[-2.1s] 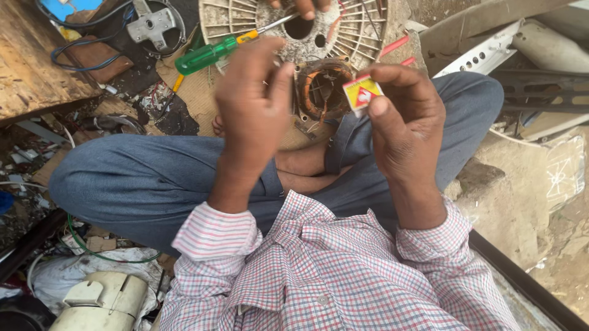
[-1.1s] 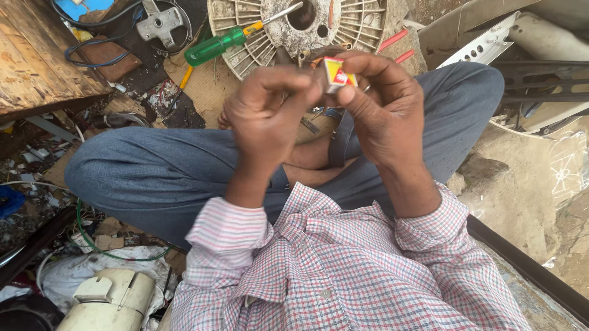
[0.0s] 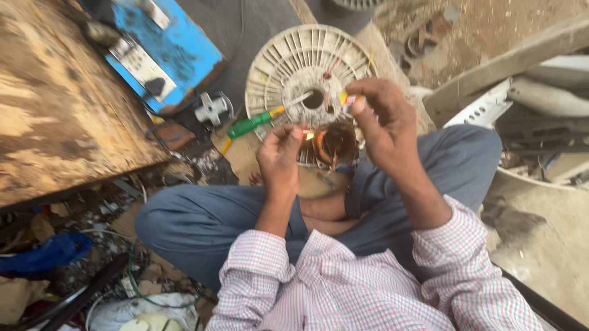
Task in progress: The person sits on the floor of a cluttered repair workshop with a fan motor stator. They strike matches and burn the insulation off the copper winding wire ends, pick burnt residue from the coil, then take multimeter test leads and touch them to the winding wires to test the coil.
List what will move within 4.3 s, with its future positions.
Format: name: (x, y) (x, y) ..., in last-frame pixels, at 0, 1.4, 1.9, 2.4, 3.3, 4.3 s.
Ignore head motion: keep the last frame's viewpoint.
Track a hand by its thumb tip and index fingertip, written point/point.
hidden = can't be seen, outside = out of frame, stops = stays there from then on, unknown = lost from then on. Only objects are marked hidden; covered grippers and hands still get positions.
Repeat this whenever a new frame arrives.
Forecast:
yellow and red matchbox: (351, 101) (412, 66) (405, 71) (423, 60) (409, 174) (354, 208)
wooden matchstick: (306, 132) (315, 132) (318, 134) (321, 132) hidden hidden
left hand: (298, 124)/(296, 120) (308, 132)/(303, 129) (313, 135)/(310, 133) (314, 132)/(310, 129) (295, 149)/(292, 135) (356, 219)/(355, 201)
right hand: (357, 104)/(352, 93) (423, 51)/(418, 51) (411, 57)/(409, 56) (425, 51)/(431, 40) (418, 178)/(415, 162) (359, 202)/(355, 194)

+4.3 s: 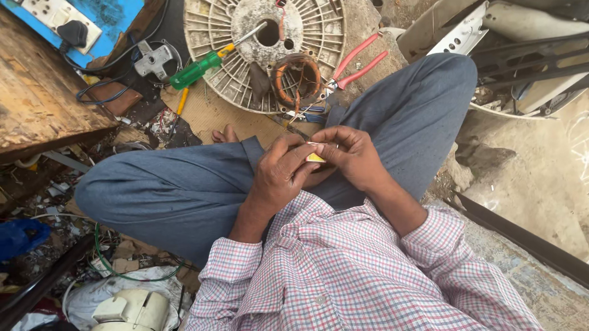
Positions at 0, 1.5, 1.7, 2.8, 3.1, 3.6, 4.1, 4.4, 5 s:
yellow and red matchbox: (315, 154) (317, 159) (317, 159) (316, 81) (343, 47) (345, 0) (350, 10) (368, 9) (368, 37)
wooden matchstick: hidden hidden hidden (267, 76) (239, 61) (263, 66) (265, 65) stops
left hand: (317, 165)/(314, 145) (319, 179)/(313, 169) (316, 177)/(310, 167) (267, 71)/(257, 64) (240, 70)/(232, 63) (254, 71)/(255, 69) (257, 65)/(255, 66) (257, 65)/(255, 64) (258, 61)/(256, 59)
right hand: (321, 149)/(316, 141) (335, 150)/(307, 141) (331, 163)/(307, 141) (325, 95)/(323, 79) (349, 56)/(342, 38) (351, 16)/outside (353, 19)/(365, 3) (388, 6)/(369, 10) (339, 34)/(326, 24)

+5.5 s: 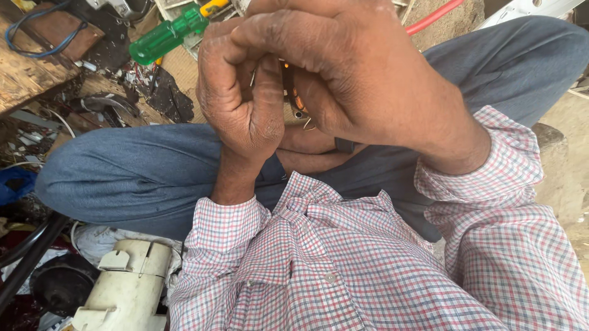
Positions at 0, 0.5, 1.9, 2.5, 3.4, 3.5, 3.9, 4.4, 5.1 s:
wooden matchstick: hidden hidden hidden hidden (273, 56) (276, 61) (323, 113) (342, 99) (313, 71)
left hand: (267, 60)/(260, 40) (266, 56)/(260, 32) (276, 66)/(262, 52) (274, 62)/(260, 49) (258, 62)/(250, 52) (262, 62)/(254, 52) (315, 116)/(310, 107) (327, 106)/(326, 97) (303, 76)/(296, 70)
right hand: (317, 68)/(257, 44) (316, 68)/(255, 48) (300, 61)/(271, 47) (312, 62)/(274, 47) (378, 7)/(362, 29) (388, 7)/(367, 30) (421, 125)/(323, 89) (435, 144)/(340, 87) (427, 41)/(416, 38)

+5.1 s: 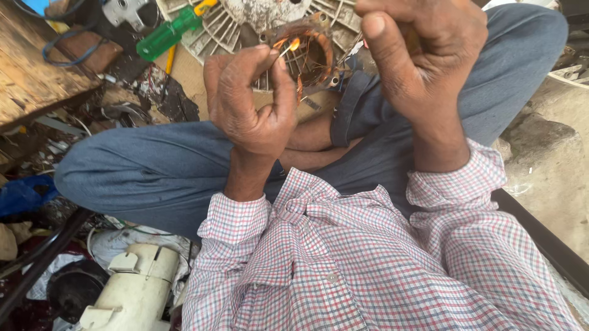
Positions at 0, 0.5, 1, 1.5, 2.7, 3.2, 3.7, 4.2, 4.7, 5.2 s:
wooden matchstick: (284, 52) (292, 43) (292, 41) (292, 44) (284, 47) (299, 82) (330, 56) (357, 33) stops
left hand: (278, 60)/(266, 47) (286, 51)/(280, 35) (290, 48)/(283, 35) (290, 49)/(282, 34) (275, 56)/(261, 39) (290, 86)/(257, 69) unknown
right hand: (374, 11)/(366, 11) (372, 7)/(369, 17) (374, 7)/(375, 20) (375, 7)/(381, 24) (373, 4)/(379, 15) (394, 3)/(395, 11) outside/(402, 9) (443, 8)/(397, 14) (430, 8)/(396, 21) (430, 8)/(395, 16)

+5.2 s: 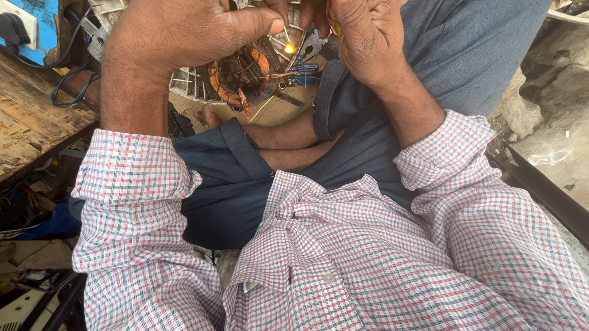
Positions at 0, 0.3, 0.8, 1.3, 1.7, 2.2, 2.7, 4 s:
yellow and red matchbox: (334, 25) (334, 26) (336, 29) (326, 33) (321, 36) (322, 38) (319, 40) hidden
wooden matchstick: (287, 38) (287, 37) (288, 37) (259, 65) (233, 91) (232, 87) (228, 91) (157, 99)
right hand: outside/(316, 11) outside/(321, 14) (342, 2)/(317, 15) (332, 8)/(312, 22) (326, 7)/(302, 13) (324, 5)/(300, 16) (321, 8)/(296, 13) (215, 121)/(219, 65)

